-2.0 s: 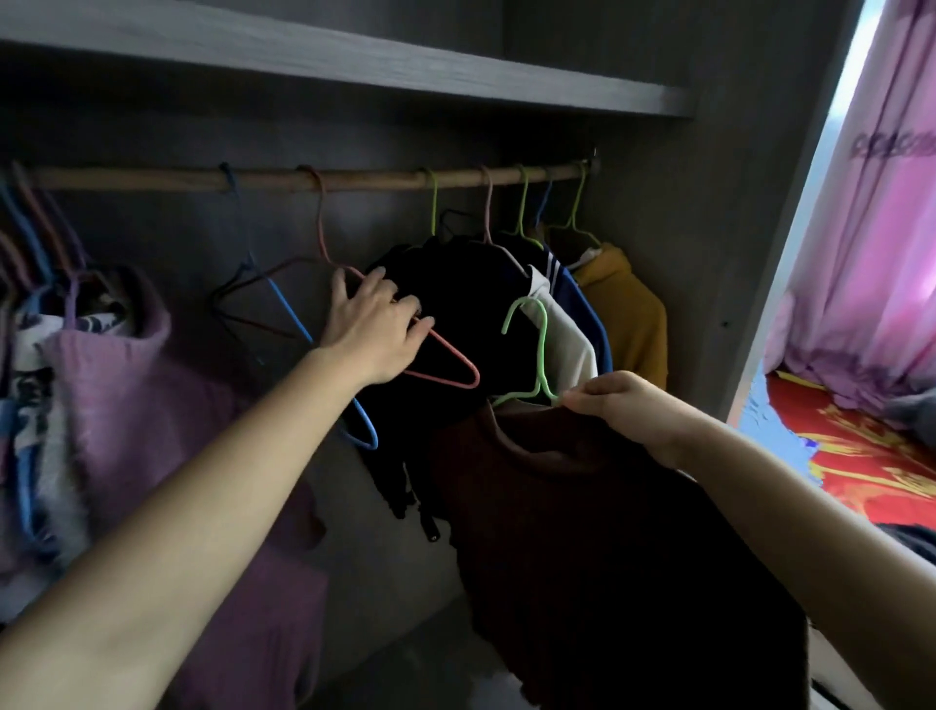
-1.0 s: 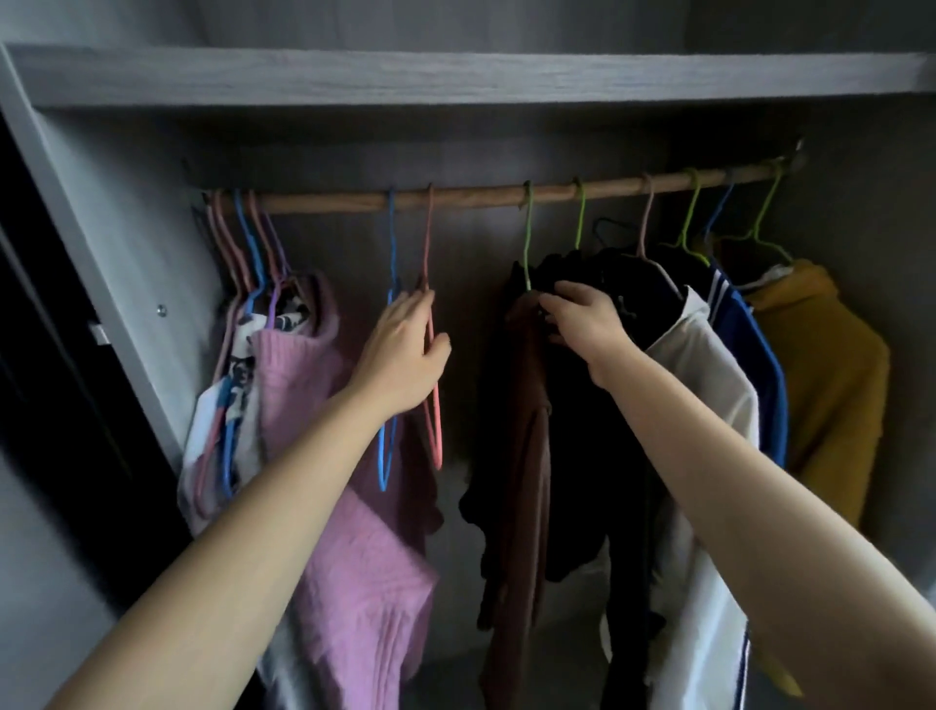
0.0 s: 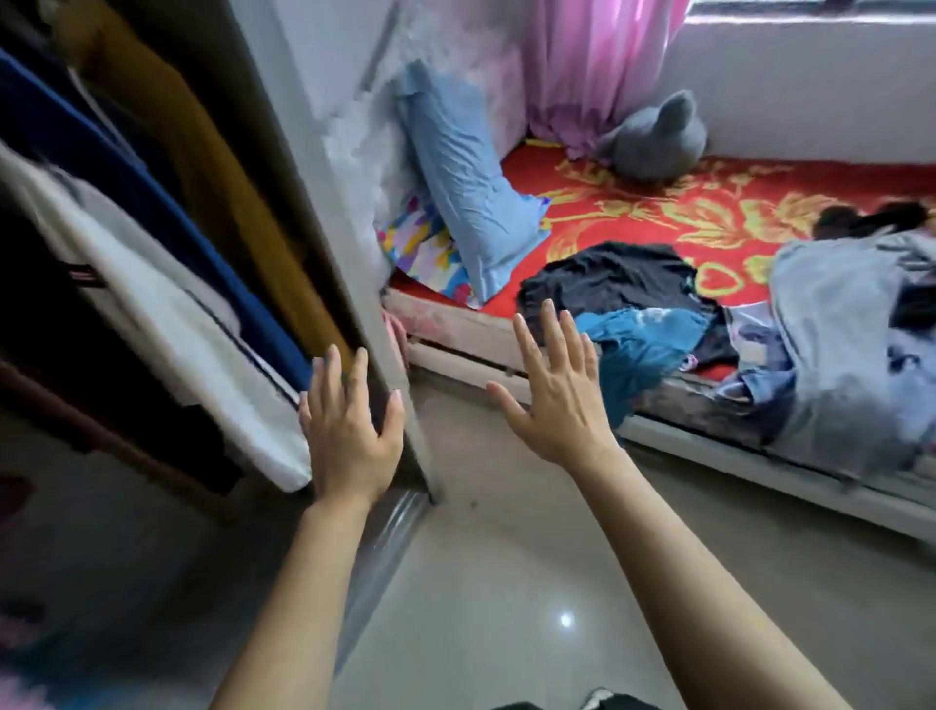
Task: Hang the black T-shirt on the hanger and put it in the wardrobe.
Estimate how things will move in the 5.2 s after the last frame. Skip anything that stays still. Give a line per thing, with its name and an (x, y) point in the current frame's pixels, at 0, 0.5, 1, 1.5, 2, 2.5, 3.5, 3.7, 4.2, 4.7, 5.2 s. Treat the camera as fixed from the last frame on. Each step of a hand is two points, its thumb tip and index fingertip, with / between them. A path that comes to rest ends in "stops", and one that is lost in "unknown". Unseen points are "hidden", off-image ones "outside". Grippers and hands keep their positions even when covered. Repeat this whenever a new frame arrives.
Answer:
black and teal T-shirt: (622, 307) (622, 307) (622, 307) (622, 307) (615, 307) (594, 312) (571, 232) (533, 255) (463, 399) (274, 543) (10, 571)
left hand: (396, 396)/(364, 356) (643, 339)/(623, 296) (649, 271)/(636, 249) (664, 300)/(655, 292) (675, 282)/(698, 266) (646, 296)/(642, 296) (553, 167)/(550, 151) (520, 159)/(521, 141) (406, 284)/(407, 260) outside outside
right hand: (495, 379)/(523, 317) (704, 357)/(741, 315) (704, 296)/(730, 276) (703, 313)/(718, 313) (685, 317)/(691, 322) (684, 315)/(691, 319) (609, 145)/(607, 145) (577, 118)/(576, 122) (489, 164)/(475, 155) (209, 260)/(169, 265) outside

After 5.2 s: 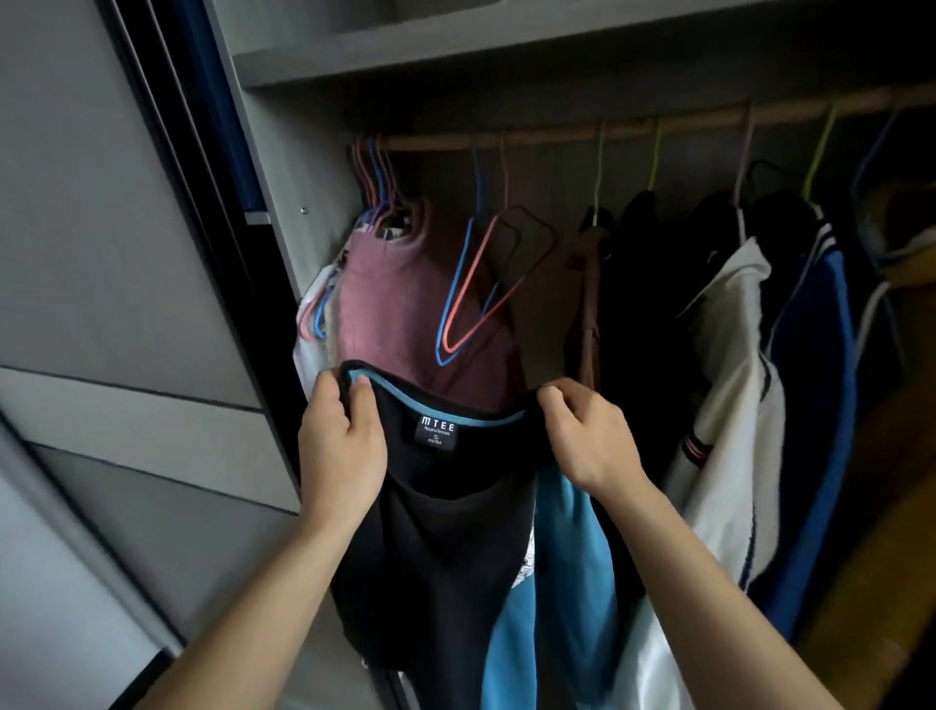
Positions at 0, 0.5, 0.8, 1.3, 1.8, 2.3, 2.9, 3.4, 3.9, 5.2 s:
pink hanger: (497, 271) (459, 263) (474, 242) (486, 390) (518, 573) (545, 643) (535, 590) (544, 562) (525, 563) (452, 510)
black and teal T-shirt: (468, 549) (419, 474) (411, 478) (414, 527) (433, 579) (453, 588) (474, 568) (459, 557) (460, 558) (444, 549)
left hand: (356, 376)/(363, 401) (377, 336)/(381, 345) (395, 339)/(396, 342) (416, 373)/(419, 375) (459, 426)/(466, 413) (480, 425)/(474, 420) (504, 397)/(506, 401) (487, 396)/(490, 387) (458, 386)/(458, 382) (463, 396)/(465, 394)
right hand: (544, 387)/(535, 415) (453, 265)/(465, 309) (486, 249)/(483, 270) (491, 418)/(511, 427) (551, 507)/(568, 588) (578, 546)/(590, 641) (575, 517)/(590, 590) (598, 490)/(609, 566) (556, 473)/(582, 546) (489, 443)/(503, 506)

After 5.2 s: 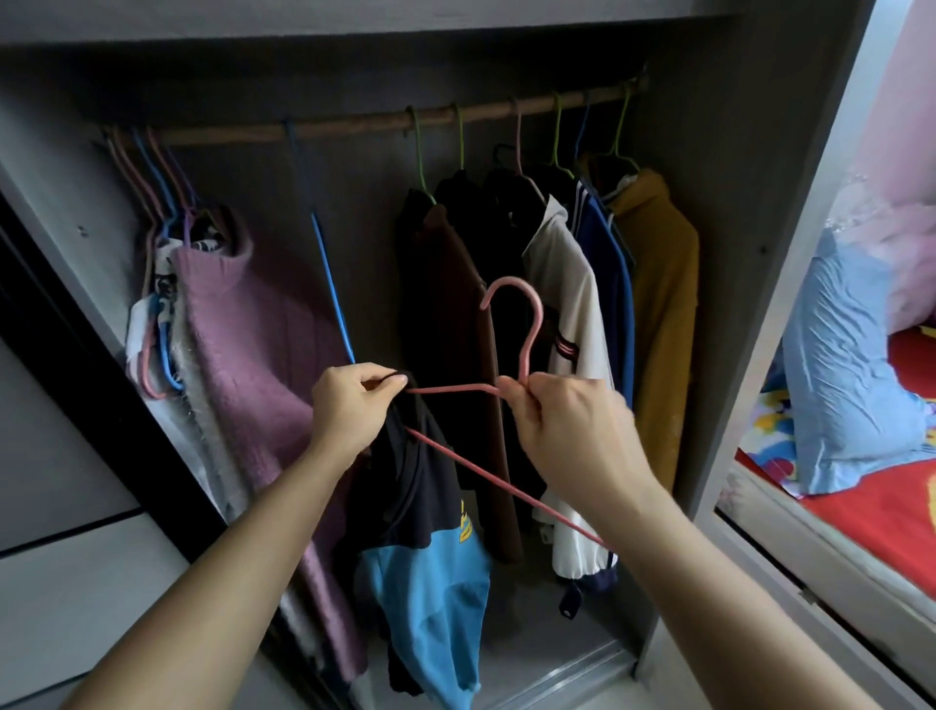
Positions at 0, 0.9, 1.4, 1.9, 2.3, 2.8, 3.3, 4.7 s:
pink hanger: (519, 432) (525, 383) (492, 314) (409, 324) (422, 329) (416, 361) (426, 387) (518, 391)
black and teal T-shirt: (417, 534) (440, 508) (426, 485) (434, 492) (452, 495) (473, 510) (482, 525) (462, 500)
left hand: (402, 376)/(401, 374) (449, 304)/(439, 315) (399, 278)/(392, 291) (315, 306)/(318, 326) (335, 308)/(339, 337) (397, 300)/(388, 337) (438, 326)/(413, 379) (436, 308)/(434, 313)
right hand: (503, 377)/(536, 418) (531, 384)/(553, 346) (497, 507)/(515, 479) (606, 386)/(603, 392) (628, 373)/(614, 399) (636, 389)/(629, 403) (647, 368)/(640, 378) (559, 388)/(555, 387)

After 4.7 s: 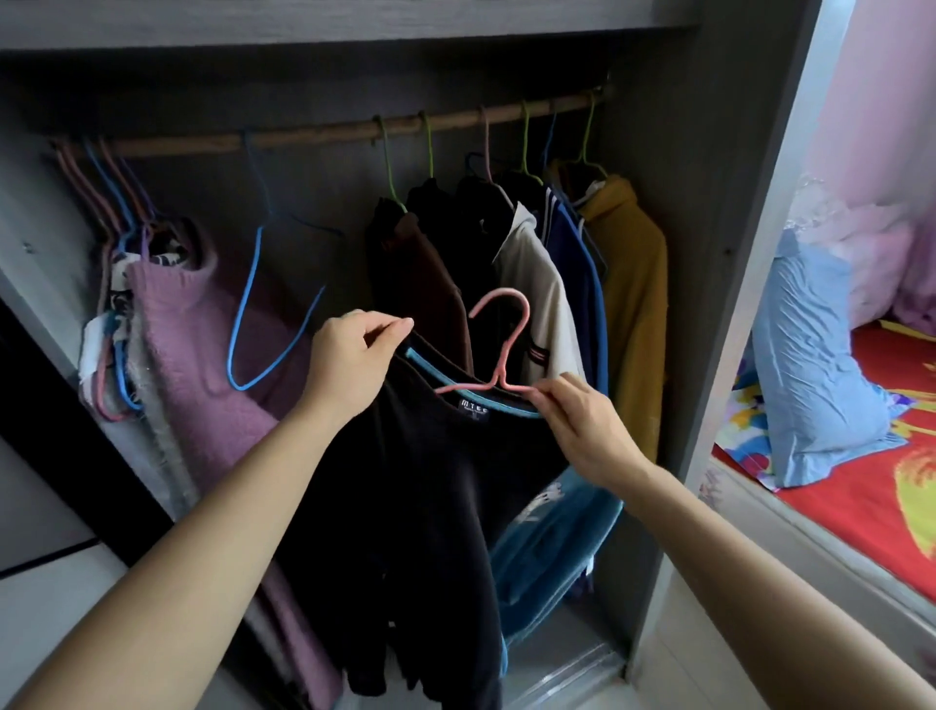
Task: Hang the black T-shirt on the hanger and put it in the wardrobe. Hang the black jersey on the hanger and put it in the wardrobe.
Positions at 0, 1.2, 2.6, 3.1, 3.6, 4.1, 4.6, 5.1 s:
pink hanger: (493, 398) (402, 249) (348, 231) stops
blue hanger: (275, 293) (246, 293) (315, 290) stops
black and teal T-shirt: (439, 512) (462, 430) (398, 417) stops
left hand: (406, 317)/(405, 322) (295, 235)/(269, 183) (323, 295)/(305, 259) (493, 520)/(469, 473) outside outside outside outside
right hand: (533, 394)/(530, 392) (426, 256)/(413, 252) (412, 334)/(415, 298) (603, 548)/(627, 503) outside outside outside outside

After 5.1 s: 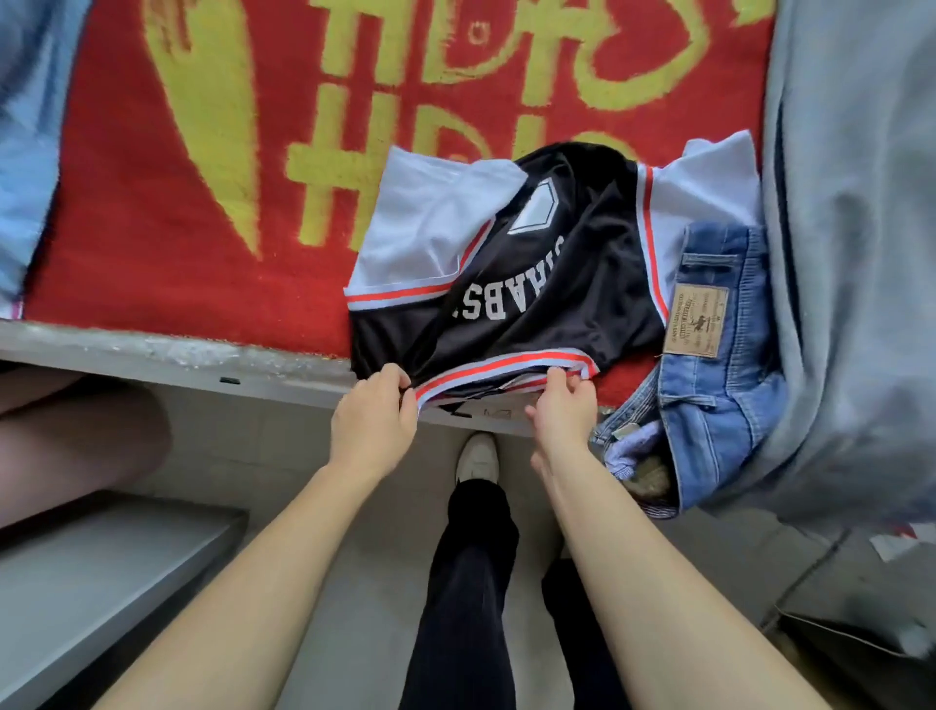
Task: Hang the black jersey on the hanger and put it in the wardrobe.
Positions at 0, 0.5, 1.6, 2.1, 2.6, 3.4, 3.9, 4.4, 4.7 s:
black number 23 jersey: (526, 278) (591, 301) hidden hidden hidden hidden hidden hidden hidden
left hand: (407, 390)/(406, 392) (457, 398)/(460, 365) unknown
right hand: (557, 371)/(550, 380) (743, 359)/(740, 306) unknown

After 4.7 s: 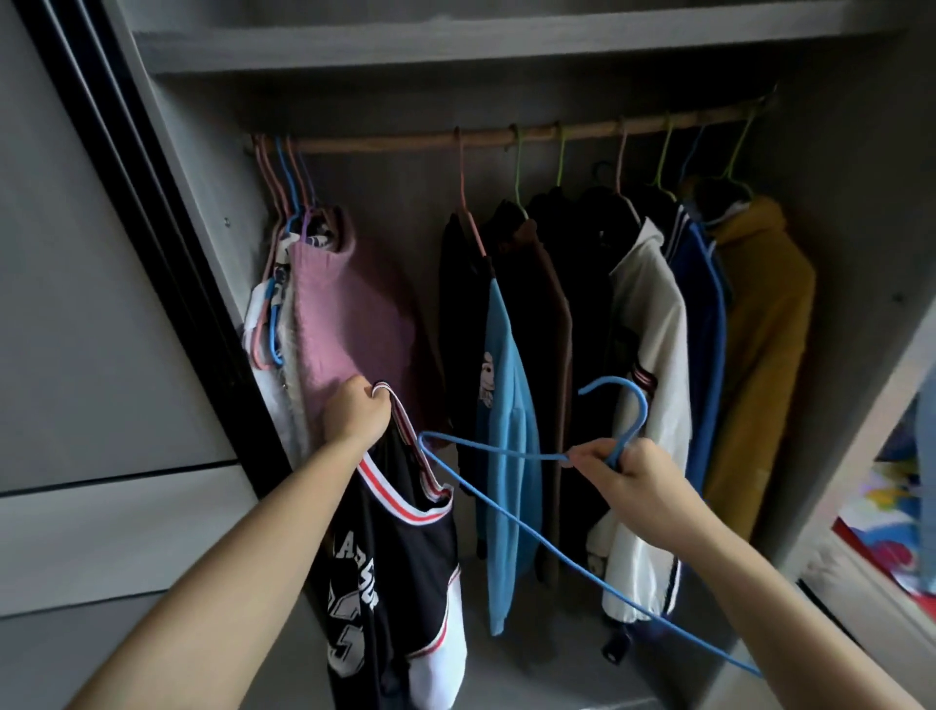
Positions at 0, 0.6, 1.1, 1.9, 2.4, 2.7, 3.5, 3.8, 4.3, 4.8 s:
blue hanger: (585, 512) (597, 497) (528, 492) (471, 424) (450, 444) (523, 462) (622, 399) (580, 409) (616, 372) (577, 350)
black number 23 jersey: (395, 564) (496, 579) (480, 565) (467, 541) (512, 575) (556, 593) (582, 571) (601, 544) (593, 558) (559, 539)
left hand: (379, 387)/(374, 403) (489, 396)/(477, 415) (507, 391)/(485, 422) (426, 344)/(427, 376) (415, 396)/(400, 422) (484, 399)/(458, 421) (467, 382)/(452, 401) (488, 365)/(476, 379) (496, 384)/(509, 368) (490, 338)/(503, 332)
right hand: (580, 447)/(565, 464) (584, 431)/(564, 430) (543, 446)/(532, 446) (535, 596)/(567, 583) (670, 491)/(663, 488) (615, 432)/(614, 435) (674, 392)/(677, 397) (627, 399)/(628, 402) (669, 336)/(667, 347) (635, 324)/(629, 336)

